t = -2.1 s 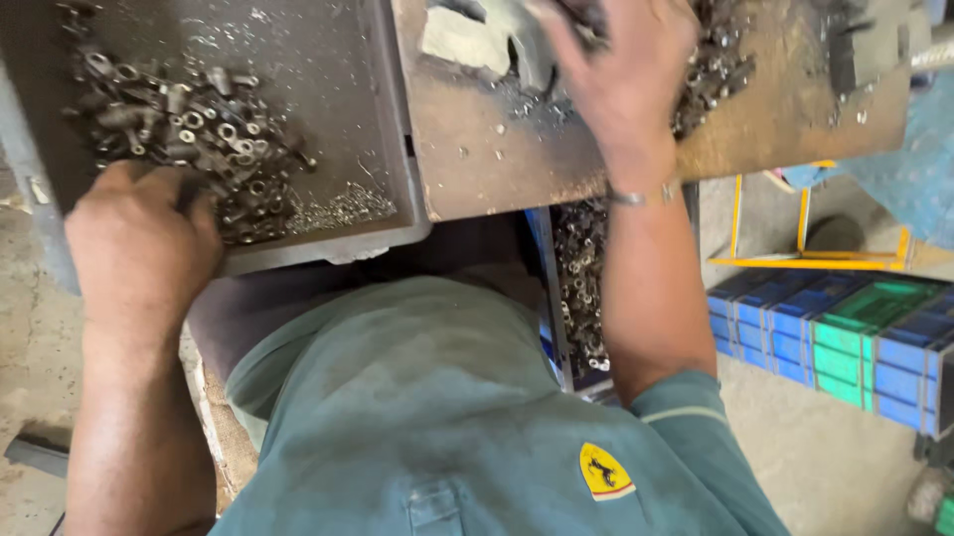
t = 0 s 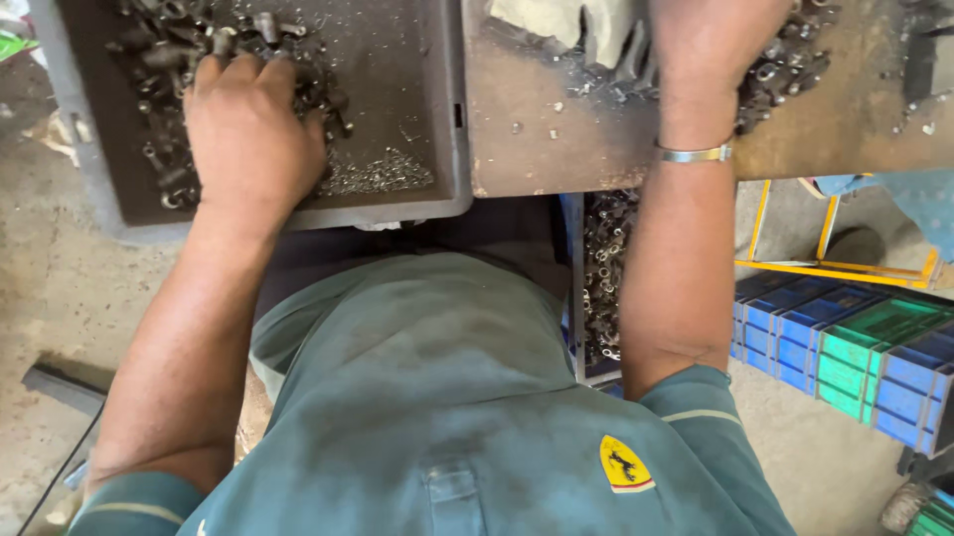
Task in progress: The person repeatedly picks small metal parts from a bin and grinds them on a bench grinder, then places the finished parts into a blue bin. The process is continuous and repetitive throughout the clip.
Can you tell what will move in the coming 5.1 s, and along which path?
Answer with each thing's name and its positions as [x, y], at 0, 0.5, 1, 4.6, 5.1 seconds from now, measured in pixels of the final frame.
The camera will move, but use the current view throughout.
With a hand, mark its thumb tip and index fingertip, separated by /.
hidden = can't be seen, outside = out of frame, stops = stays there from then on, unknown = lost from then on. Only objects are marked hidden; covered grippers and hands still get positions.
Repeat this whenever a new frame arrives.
small metal lever part: hidden outside [588, 133] hidden hidden
left hand: [309, 115]/[287, 88] [320, 104]/[321, 61] [339, 130]/[335, 73] [369, 128]/[371, 77] [361, 114]/[360, 100]

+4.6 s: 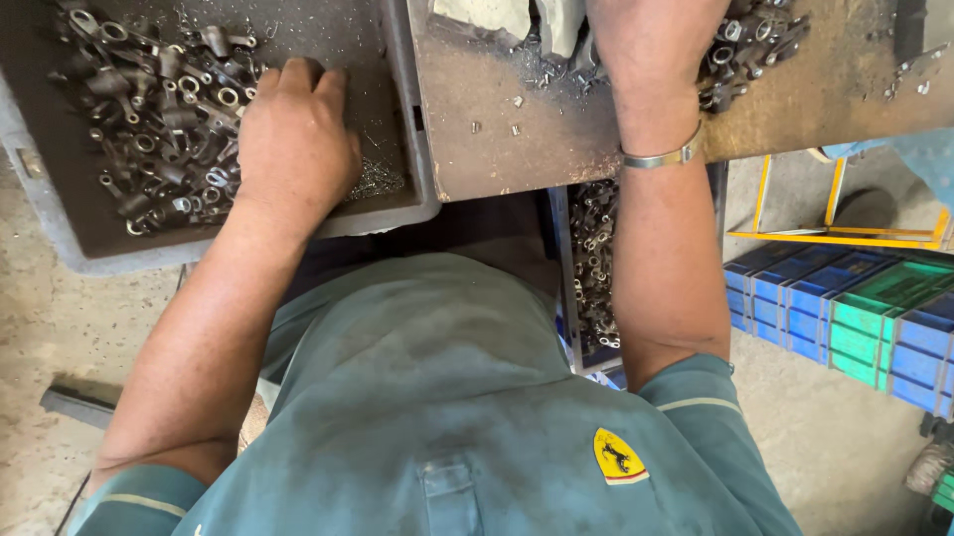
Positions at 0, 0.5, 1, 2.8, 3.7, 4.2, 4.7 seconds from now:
small metal lever part: hidden [353, 100] [385, 124] hidden hidden hidden hidden
left hand: [340, 129]/[337, 76] [332, 115]/[331, 100] [398, 116]/[385, 86] [206, 31]/[209, 13] [251, 82]/[226, 67] [222, 94]/[217, 75] [270, 97]/[265, 61]

